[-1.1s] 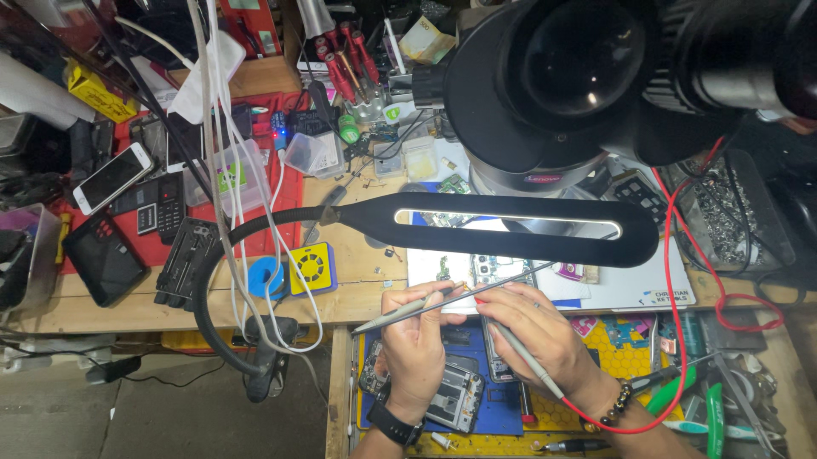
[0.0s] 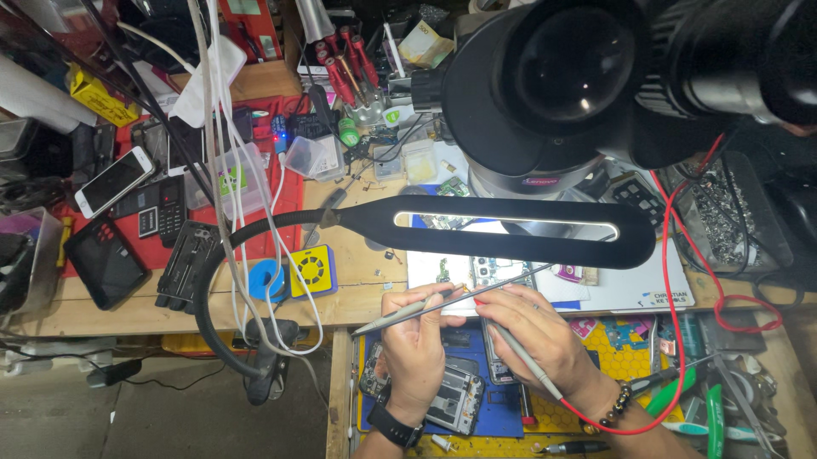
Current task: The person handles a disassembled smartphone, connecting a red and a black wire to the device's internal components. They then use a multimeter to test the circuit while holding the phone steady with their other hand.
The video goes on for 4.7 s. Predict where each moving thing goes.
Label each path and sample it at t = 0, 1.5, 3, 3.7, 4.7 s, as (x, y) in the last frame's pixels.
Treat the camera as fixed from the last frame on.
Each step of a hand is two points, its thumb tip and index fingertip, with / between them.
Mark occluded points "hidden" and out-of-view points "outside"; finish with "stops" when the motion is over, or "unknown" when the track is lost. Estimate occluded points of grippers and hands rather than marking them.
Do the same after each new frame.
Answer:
left hand: (437, 297)/(431, 295) (437, 296)/(431, 293) (426, 305)/(411, 302) (425, 304)/(411, 302) (437, 298)/(431, 295)

